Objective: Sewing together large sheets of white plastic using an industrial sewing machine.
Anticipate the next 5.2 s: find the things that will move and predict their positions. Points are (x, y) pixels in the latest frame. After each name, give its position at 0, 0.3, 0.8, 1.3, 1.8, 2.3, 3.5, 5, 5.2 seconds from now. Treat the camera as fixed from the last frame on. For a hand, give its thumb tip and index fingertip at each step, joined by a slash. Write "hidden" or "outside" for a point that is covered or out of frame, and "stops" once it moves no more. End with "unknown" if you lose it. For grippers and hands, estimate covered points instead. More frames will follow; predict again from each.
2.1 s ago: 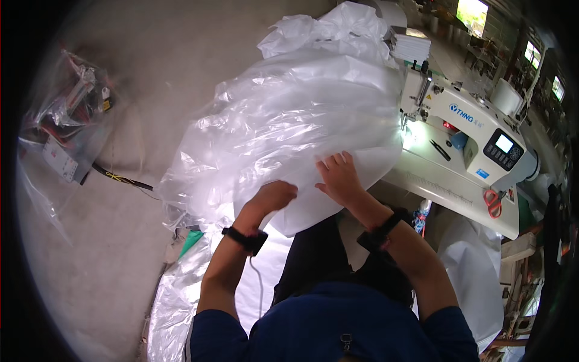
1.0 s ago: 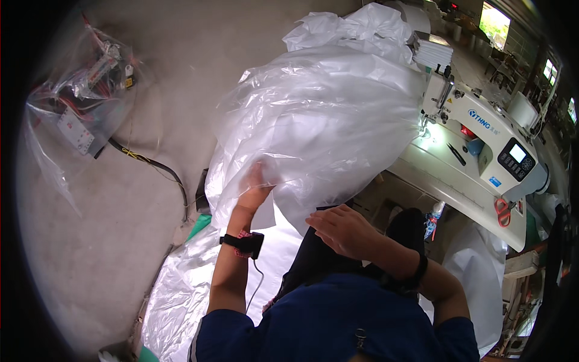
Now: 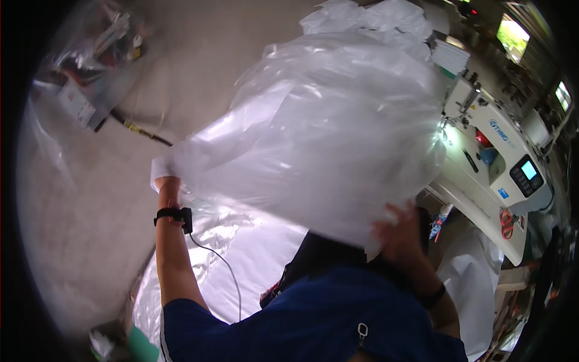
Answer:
large translucent white plastic sheet: (326, 140) (341, 136) (362, 121) (358, 120) (367, 128) (379, 133) (382, 154) (375, 112) (372, 101)
left hand: (173, 168)/(168, 166) (244, 185)/(244, 183) (312, 101)/(304, 102) (332, 82)/(328, 80) (376, 165)/(368, 157) (403, 215)/(404, 211) (399, 267)/(391, 264) (278, 128)/(278, 132) (291, 111)/(290, 121)
right hand: (380, 236)/(378, 230) (423, 220)/(440, 209) (393, 222)/(386, 220) (366, 239)/(361, 240) (394, 238)/(386, 234) (402, 234)/(398, 226) (412, 237)/(404, 230) (408, 207)/(419, 189) (417, 190)/(424, 177)

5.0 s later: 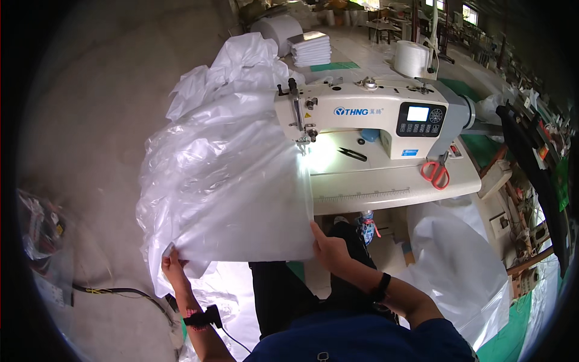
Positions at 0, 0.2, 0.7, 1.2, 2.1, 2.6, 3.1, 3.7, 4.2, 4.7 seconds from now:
large translucent white plastic sheet: (231, 186) (224, 176) (222, 163) (219, 161) (216, 161) stops
left hand: (172, 249)/(175, 251) (175, 226)/(179, 234) (186, 196)/(188, 206) (189, 190)/(179, 194) (289, 187)/(291, 180) (296, 180)/(299, 173) (299, 174)/(299, 167) (299, 166)/(295, 168) (295, 172)/(301, 164) (294, 168)/(300, 160)
right hand: (315, 243)/(314, 221) (313, 223)/(313, 207) (312, 191)/(313, 175) (312, 175)/(314, 173) (306, 186)/(310, 180) (316, 179)/(310, 175) (310, 175)/(310, 175) (306, 164)/(306, 168) (308, 157)/(309, 163) (316, 170)/(316, 171)

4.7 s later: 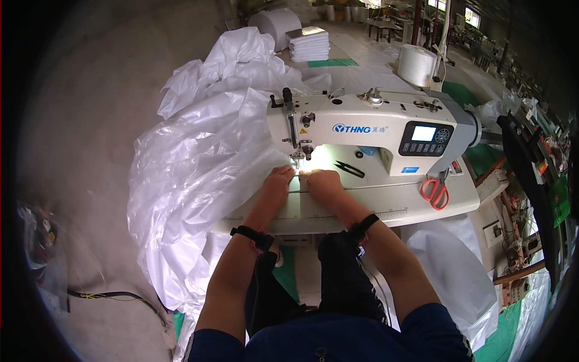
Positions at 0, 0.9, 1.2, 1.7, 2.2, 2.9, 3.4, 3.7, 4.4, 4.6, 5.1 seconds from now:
large translucent white plastic sheet: (201, 170) (201, 173) (206, 198) (230, 210) (207, 227) (199, 237) (206, 231) (206, 231) (209, 243) (210, 238) (210, 235)
left hand: (287, 179)/(294, 171) (229, 230)/(228, 229) (292, 284)/(288, 280) (236, 185)/(236, 175) (166, 215)/(154, 205) (287, 200)/(296, 197) (289, 291)/(279, 281) (275, 311)/(270, 307) (276, 267)/(270, 261) (292, 271)/(287, 269) (316, 318)/(315, 312)
right hand: (311, 182)/(310, 183) (281, 239)/(273, 241) (285, 259)/(273, 261) (349, 277)/(345, 276) (270, 273)/(270, 275) (301, 246)/(304, 222) (303, 222)/(309, 207) (281, 262)/(281, 257) (296, 281)/(290, 280) (301, 269)/(295, 269) (303, 260)/(307, 238)

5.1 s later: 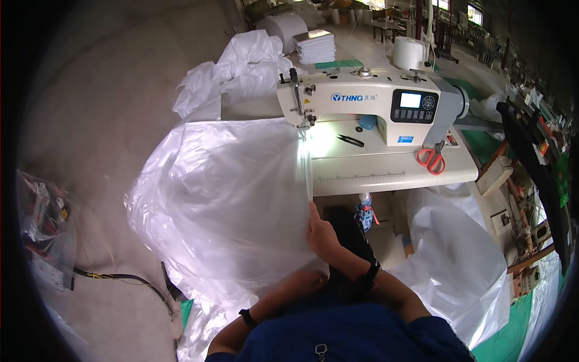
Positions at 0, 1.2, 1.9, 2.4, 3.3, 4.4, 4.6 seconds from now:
large translucent white plastic sheet: (224, 199) (223, 182) (232, 196) (228, 194) (230, 195) (231, 178) (229, 170)
left hand: (322, 286)/(322, 281) (226, 195)/(220, 183) (225, 177)/(219, 169) (282, 233)/(275, 228) (311, 257)/(306, 256) (221, 180)/(217, 170) (222, 171)/(219, 163)
right hand: (310, 224)/(314, 204) (293, 223)/(295, 223) (308, 251)/(309, 248) (308, 218)/(305, 223) (312, 217)/(313, 210) (306, 163)/(311, 162) (305, 156)/(309, 156)

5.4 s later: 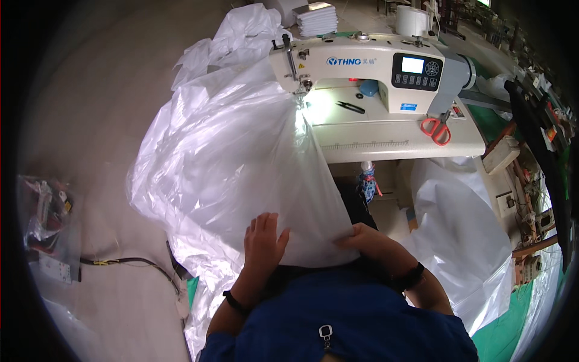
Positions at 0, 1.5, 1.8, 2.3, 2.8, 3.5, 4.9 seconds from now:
large translucent white plastic sheet: (235, 172) (244, 190) (245, 188) (246, 178) (224, 164) (223, 137) (213, 121)
left hand: (287, 230)/(278, 219) (344, 286)/(349, 277) (345, 257)/(341, 236) (317, 259)/(311, 234) (175, 237)/(171, 228) (186, 190)/(174, 171) (202, 153)/(198, 144)
right hand: (338, 243)/(332, 245) (354, 226)/(342, 229) (355, 227)/(343, 228) (355, 224)/(350, 210) (313, 233)/(306, 218) (310, 194)/(309, 175) (308, 129)/(308, 133)

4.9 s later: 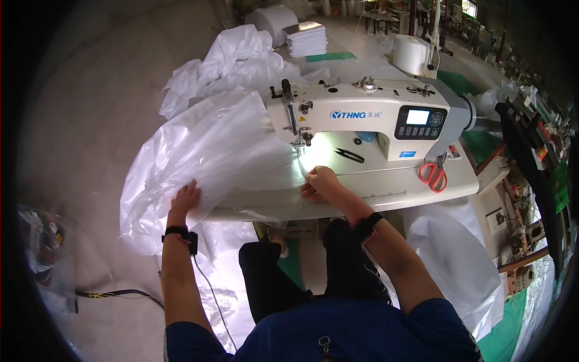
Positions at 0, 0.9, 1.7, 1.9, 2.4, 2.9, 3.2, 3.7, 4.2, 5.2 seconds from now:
left hand: (197, 193)/(192, 182) (300, 175)/(297, 176) (302, 181)/(298, 179) (305, 179)/(297, 179) (301, 179)/(302, 174) (301, 183)/(305, 176) (301, 182)/(301, 175) (299, 169)/(297, 170) (288, 166)/(284, 163) (287, 166)/(297, 158)
right hand: (308, 176)/(307, 179) (308, 174)/(307, 181) (309, 177)/(309, 180) (309, 176)/(309, 179) (307, 179)/(311, 175) (312, 185)/(315, 185) (311, 180)/(314, 180) (306, 167)/(306, 172) (303, 165)/(308, 172) (313, 170)/(313, 170)

